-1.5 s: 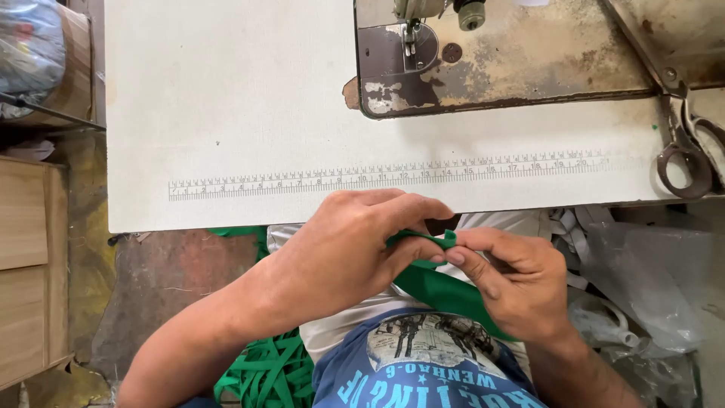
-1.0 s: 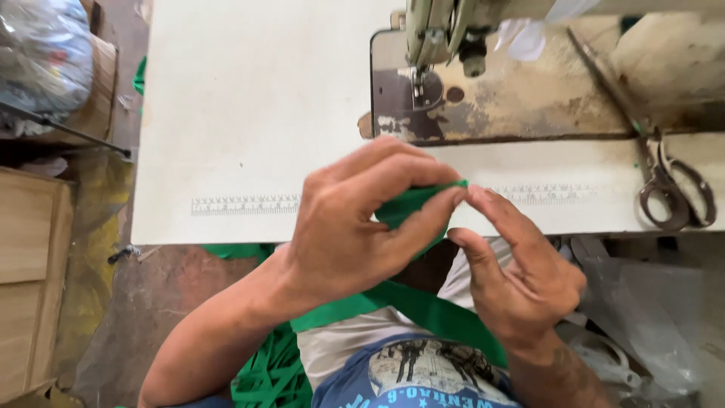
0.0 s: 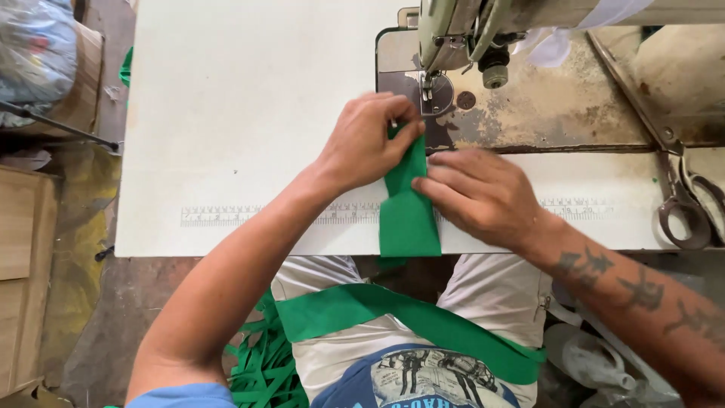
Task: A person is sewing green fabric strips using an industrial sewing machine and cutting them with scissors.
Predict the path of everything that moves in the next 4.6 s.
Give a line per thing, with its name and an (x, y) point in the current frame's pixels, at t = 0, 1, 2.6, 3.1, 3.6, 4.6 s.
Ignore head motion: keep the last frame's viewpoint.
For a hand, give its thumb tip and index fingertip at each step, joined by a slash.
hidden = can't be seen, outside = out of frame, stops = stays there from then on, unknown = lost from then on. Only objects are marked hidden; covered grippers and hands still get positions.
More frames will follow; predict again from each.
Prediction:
green fabric strip: (408, 204) (415, 193) (411, 177) (411, 182) (411, 185) (358, 262)
left hand: (420, 126)/(413, 127) (411, 136)/(425, 103) (416, 153)/(432, 105) (414, 144)/(438, 105) (458, 365)/(422, 321) (429, 252)/(421, 192)
right hand: (425, 187)/(416, 183) (429, 148)/(419, 141) (533, 71)/(486, 76) (431, 306)/(440, 287) (472, 285)/(461, 270) (453, 96)/(482, 128)

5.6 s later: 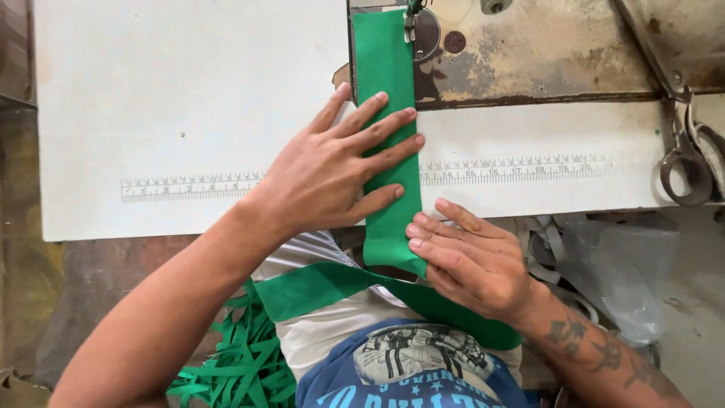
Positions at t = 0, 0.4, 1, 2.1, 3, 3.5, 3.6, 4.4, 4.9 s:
green fabric strip: (389, 170) (387, 143) (383, 95) (377, 153) (363, 64) (385, 110) (383, 94) (376, 36) (373, 24)
left hand: (405, 197)/(426, 138) (398, 219)/(425, 162) (390, 120)/(417, 66) (437, 309)/(429, 305) outside/(509, 332) (394, 224)/(425, 178) (392, 221)/(422, 180) (383, 100)/(414, 54) (414, 173)/(425, 106)
right hand: (424, 260)/(414, 242) (419, 257)/(411, 233) (412, 150)/(402, 136) (462, 345)/(455, 317) (467, 221)/(462, 192) (422, 296)/(407, 277) (424, 290)/(408, 272) (413, 150)/(395, 137) (434, 224)/(406, 206)

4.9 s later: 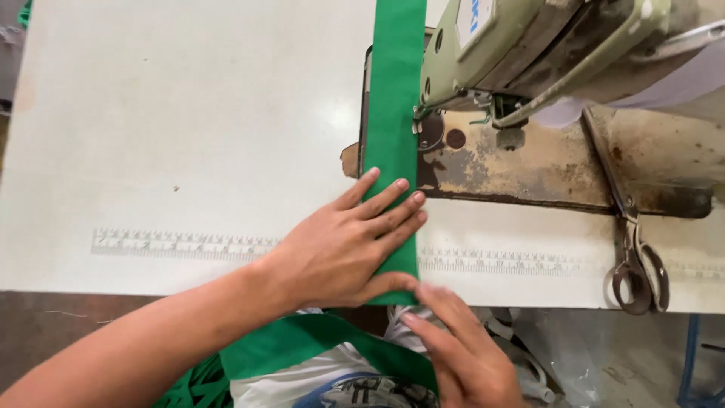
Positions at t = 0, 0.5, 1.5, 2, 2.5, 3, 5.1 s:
green fabric strip: (392, 136) (387, 199) (317, 397) (392, 188) (392, 165) (392, 158) (485, 256)
left hand: (414, 279)/(429, 214) outside outside (405, 311)/(429, 260) (399, 285)/(428, 237) (401, 215)/(428, 169) outside
right hand: (430, 333)/(404, 311) (391, 392)/(394, 390) (539, 258)/(564, 285) (416, 390)/(411, 385) (425, 345)/(418, 325) (421, 268)/(411, 254) unknown

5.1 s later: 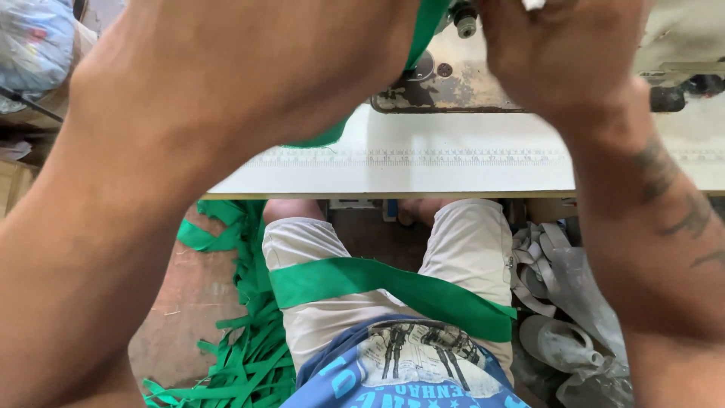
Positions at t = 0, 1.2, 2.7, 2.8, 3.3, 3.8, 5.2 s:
green fabric strip: (425, 34) (389, 94) (398, 86) (398, 86) (398, 86) (398, 86) (400, 176)
large metal scissors: (599, 113) (599, 113) (599, 113) (603, 125) (499, 226) (363, 48) (558, 126)
left hand: (436, 120)/(428, 88) (402, 156)/(415, 119) outside outside outside outside (419, 297)/(420, 279)

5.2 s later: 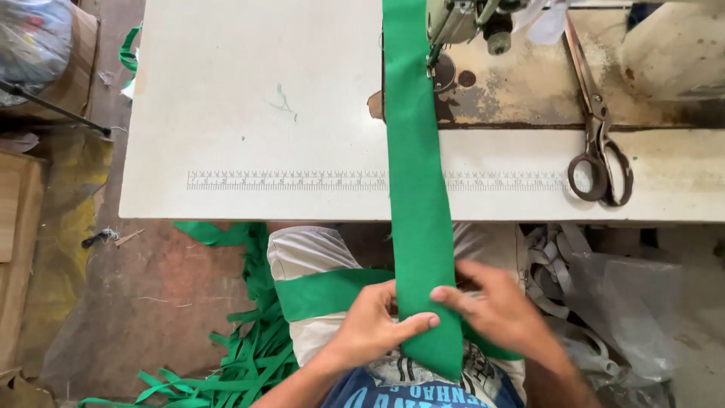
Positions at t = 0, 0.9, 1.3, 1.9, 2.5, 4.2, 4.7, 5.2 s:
green fabric strip: (417, 181) (491, 40) (453, 82) (411, 129) (408, 63) hidden (413, 131) (416, 94)
right hand: (440, 289)/(448, 270) (495, 90)/(544, 73) unknown

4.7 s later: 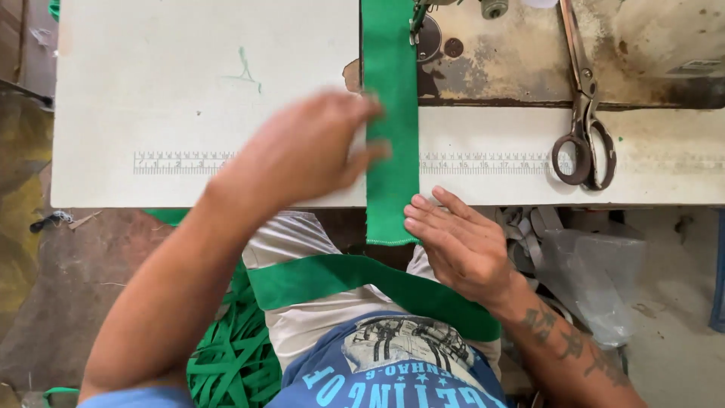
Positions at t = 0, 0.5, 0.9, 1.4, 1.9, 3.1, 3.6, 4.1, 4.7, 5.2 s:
green fabric strip: (392, 119) (395, 70) (390, 6) (385, 6) outside outside stops
green fabric strip: (372, 275) (372, 275) (372, 275) (372, 275) (372, 275) (357, 275) (461, 250) (415, 160) (416, 186) (384, 188)
left hand: (388, 153)/(386, 113) (406, 29)/outside outside (405, 63)/outside (399, 79)/outside (248, 261)/(249, 232) (206, 304)/(219, 261) (344, 311)/(375, 284) (394, 229)/(368, 130) (405, 179)/(396, 175)
right hand: (414, 233)/(407, 222) (418, 200)/(410, 186) (413, 143)/(405, 128) (410, 157)/(403, 118) (395, 147)/(402, 86) (437, 303)/(444, 283) unknown

